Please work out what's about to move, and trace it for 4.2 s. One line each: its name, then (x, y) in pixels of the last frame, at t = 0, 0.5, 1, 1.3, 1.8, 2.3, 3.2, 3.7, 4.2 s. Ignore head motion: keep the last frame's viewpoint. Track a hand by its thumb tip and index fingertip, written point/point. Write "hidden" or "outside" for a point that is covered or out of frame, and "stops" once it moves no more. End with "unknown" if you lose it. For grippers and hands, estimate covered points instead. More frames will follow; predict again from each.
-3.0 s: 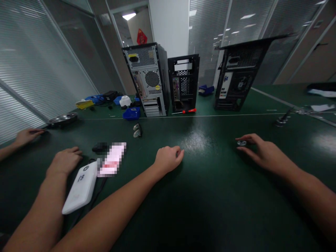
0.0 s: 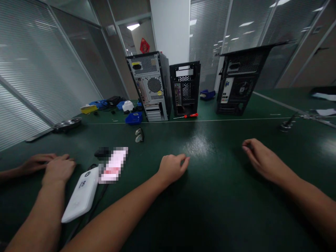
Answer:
small metal ring: hidden hidden (264, 146) (246, 153) (213, 166) (206, 174) (246, 166) (268, 162) (263, 159)
left hand: (189, 158)/(185, 163) (184, 154)/(180, 160) (186, 156)/(182, 160) (200, 173)/(196, 169) (196, 166)/(194, 165) (200, 173)/(200, 170) (188, 159)/(187, 163) stops
right hand: (244, 150)/(244, 146) (281, 144)/(281, 143) (260, 148)/(264, 142) (220, 171)/(211, 162) (216, 171)/(208, 161) (210, 174)/(208, 165) (266, 143)/(265, 144) (271, 145)/(275, 144) (262, 156)/(261, 151)

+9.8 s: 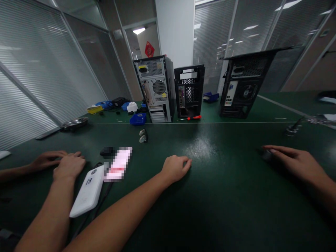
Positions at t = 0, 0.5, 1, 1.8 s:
left hand: (192, 161)/(189, 166) (194, 163)/(190, 167) (203, 180)/(201, 176) (206, 181)/(201, 181)

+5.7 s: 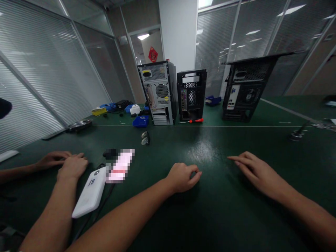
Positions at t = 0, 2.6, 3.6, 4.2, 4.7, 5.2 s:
left hand: (201, 175)/(198, 175) (202, 179)/(194, 181) stops
right hand: (232, 170)/(224, 160) (281, 155)/(280, 151) (279, 154)/(282, 153) (277, 156)/(281, 153) unknown

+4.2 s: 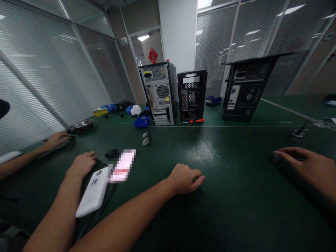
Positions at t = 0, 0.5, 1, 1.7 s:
small metal ring: (277, 158) hidden hidden (211, 179)
left hand: (204, 178)/(196, 181) (204, 178)/(195, 181) (203, 178)/(196, 180) (206, 182)/(203, 180)

